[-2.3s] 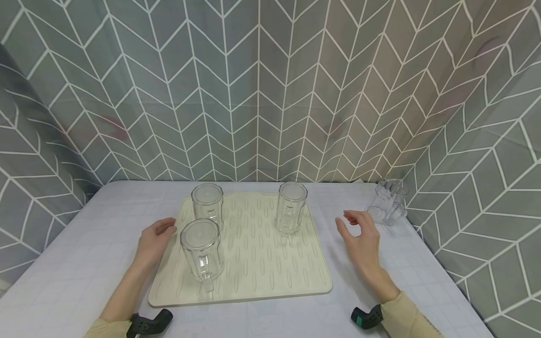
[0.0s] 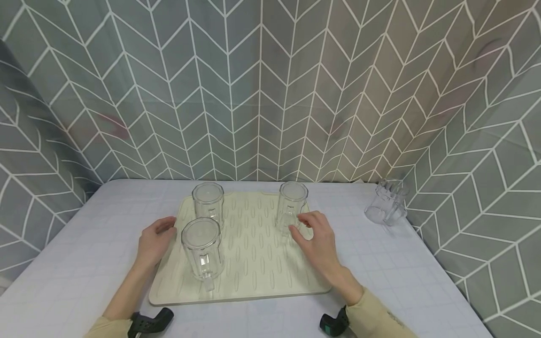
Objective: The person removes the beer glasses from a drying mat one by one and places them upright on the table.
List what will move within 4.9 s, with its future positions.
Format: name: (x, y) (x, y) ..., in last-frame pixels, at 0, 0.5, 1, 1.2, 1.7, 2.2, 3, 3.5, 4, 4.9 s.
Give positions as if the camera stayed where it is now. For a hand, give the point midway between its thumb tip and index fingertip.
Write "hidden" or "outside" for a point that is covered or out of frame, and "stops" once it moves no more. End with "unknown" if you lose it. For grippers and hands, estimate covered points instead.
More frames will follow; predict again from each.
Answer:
right hand: (293, 224) (285, 228) (283, 232) (283, 232) (286, 231) (288, 230) (297, 225) (306, 218) (309, 217) (310, 216)

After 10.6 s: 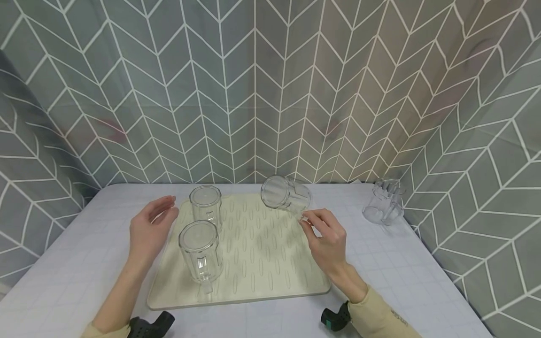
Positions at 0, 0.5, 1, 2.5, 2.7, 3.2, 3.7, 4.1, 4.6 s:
clear glass beer mug: (286, 194) (283, 196) (278, 200) (258, 212) (258, 212) (256, 213) (254, 215) (254, 212) (252, 209)
left hand: (169, 203) (193, 201) (212, 210) (237, 222) (237, 222) (238, 224) (237, 226) (235, 224) (232, 223)
right hand: (300, 219) (297, 221) (293, 226) (276, 241) (274, 242) (273, 244) (274, 242) (280, 234) (278, 237)

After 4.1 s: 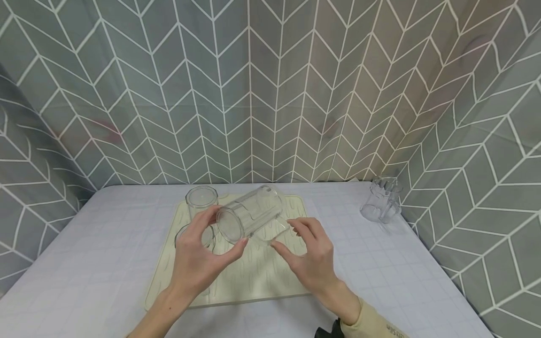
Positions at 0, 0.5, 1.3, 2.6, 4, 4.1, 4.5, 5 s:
clear glass beer mug: (250, 213) (248, 210) (249, 207) (257, 206) (260, 207) (260, 207) (261, 206) (264, 206)
right hand: (277, 234) (275, 238) (282, 230) (288, 225) (289, 229) stops

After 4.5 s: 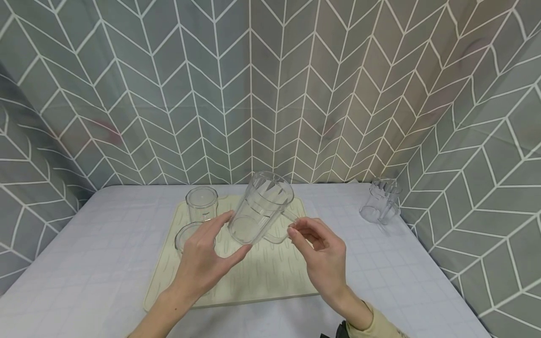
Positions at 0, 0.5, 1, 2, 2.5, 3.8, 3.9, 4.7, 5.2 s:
clear glass beer mug: (261, 207) (265, 207) (267, 206) (272, 204) (273, 204) (286, 198) (288, 198) (302, 195) (310, 192)
left hand: (238, 232) (233, 227) (196, 205) (160, 208) (160, 223) (166, 230) stops
right hand: (290, 232) (291, 234) (290, 233) (293, 228) (293, 228) (303, 217) (304, 216) (319, 209) (326, 205)

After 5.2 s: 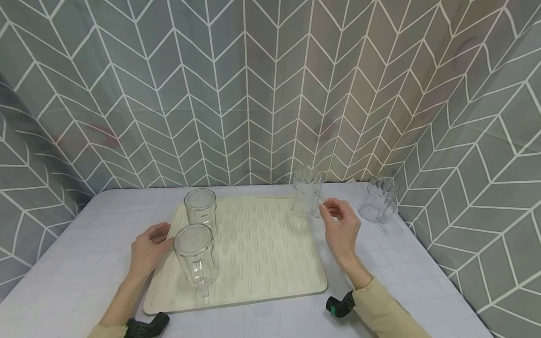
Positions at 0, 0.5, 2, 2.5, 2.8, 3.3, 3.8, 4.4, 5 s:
clear glass beer mug: (307, 192) (317, 193) (339, 196) (348, 198) stops
right hand: (323, 205) (331, 204) (351, 209) (360, 210) stops

